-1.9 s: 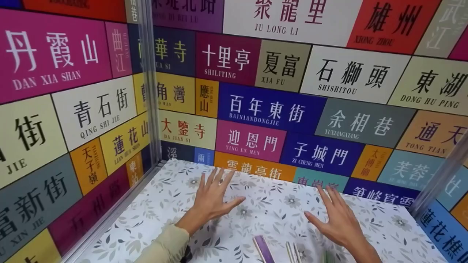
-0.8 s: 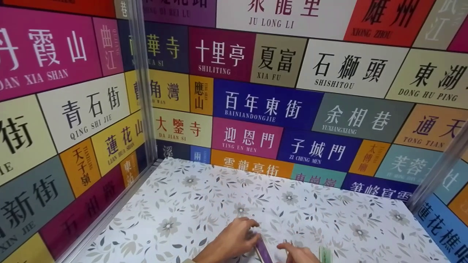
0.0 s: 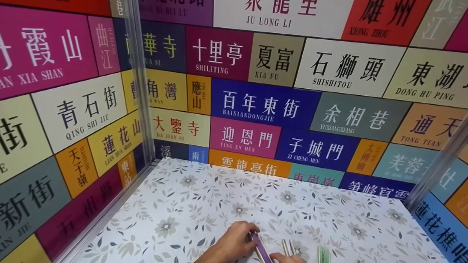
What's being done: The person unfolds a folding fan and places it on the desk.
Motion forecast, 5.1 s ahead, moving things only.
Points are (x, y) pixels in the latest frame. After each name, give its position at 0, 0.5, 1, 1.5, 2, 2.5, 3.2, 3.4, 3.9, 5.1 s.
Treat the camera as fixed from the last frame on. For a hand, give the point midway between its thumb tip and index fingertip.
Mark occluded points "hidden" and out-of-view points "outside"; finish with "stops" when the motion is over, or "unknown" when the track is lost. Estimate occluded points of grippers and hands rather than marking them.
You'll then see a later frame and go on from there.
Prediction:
purple folding fan: (262, 251) (268, 238) (273, 213) (272, 199) (274, 199) (276, 197) (279, 191) (279, 191) (280, 190) (283, 188)
left hand: (262, 233) (267, 210) (276, 204) (273, 195) (274, 199) (274, 200) (272, 199) stops

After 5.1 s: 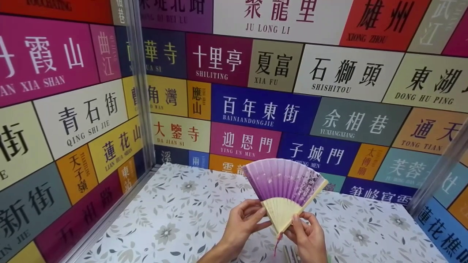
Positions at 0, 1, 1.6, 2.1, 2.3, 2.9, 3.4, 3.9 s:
purple folding fan: (283, 194) (283, 191) (283, 190) (281, 189) (282, 189) (280, 189) (279, 188) (277, 186)

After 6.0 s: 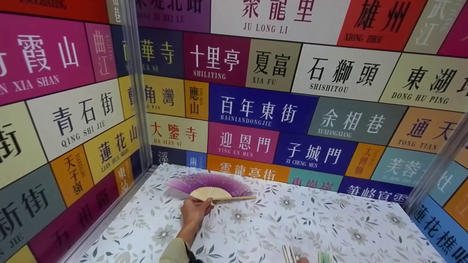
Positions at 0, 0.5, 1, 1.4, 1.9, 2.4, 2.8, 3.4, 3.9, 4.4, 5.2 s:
white folding fan with red blossoms: (289, 255) (289, 255) (281, 245) (282, 226) (283, 211) (281, 212) (281, 213) (282, 212) (283, 209) (286, 205) (286, 203)
left hand: (213, 196) (209, 194) (218, 192) (267, 208) (283, 212) (281, 211) (281, 212) (282, 213) (280, 211) (277, 208) (274, 205)

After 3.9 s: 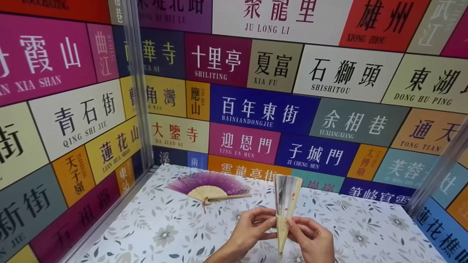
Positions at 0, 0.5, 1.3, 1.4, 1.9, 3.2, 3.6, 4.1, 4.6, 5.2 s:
white folding fan with red blossoms: (284, 210) (287, 207) (287, 204) (288, 203) (288, 200) (289, 195) (290, 193) (289, 192) (288, 190) (287, 188)
left hand: (281, 212) (278, 209) (275, 206) (275, 206) (273, 203) (267, 199) (267, 199) (266, 198) (265, 197) (263, 195)
right hand: (293, 213) (298, 214) (302, 212) (302, 212) (305, 212) (312, 209) stops

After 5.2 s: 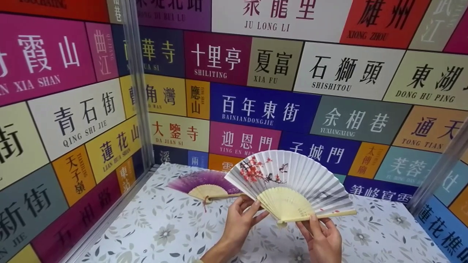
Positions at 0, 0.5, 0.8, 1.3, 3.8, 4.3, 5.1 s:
white folding fan with red blossoms: (287, 187) (286, 186) (287, 185) (287, 187) (273, 221) (267, 218) (265, 219)
green folding fan: hidden hidden hidden hidden outside (308, 256) (299, 240)
left hand: (263, 194) (261, 192) (260, 192) (273, 203) (265, 229) stops

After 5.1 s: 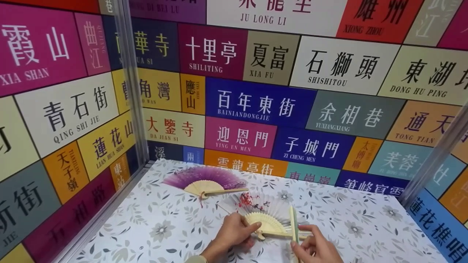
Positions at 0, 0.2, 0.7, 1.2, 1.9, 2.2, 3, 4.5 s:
white folding fan with red blossoms: (264, 214) (252, 202) stops
green folding fan: (295, 234) (293, 226) (285, 207) (279, 204) (278, 203) (279, 202) (282, 197) (282, 192)
left hand: (262, 226) (274, 219) (285, 207) (279, 203) (278, 204) (277, 204) (271, 198) (267, 196)
right hand: (298, 230) (297, 218) (290, 201) (286, 203) (286, 205) (286, 205) (290, 205) (297, 201)

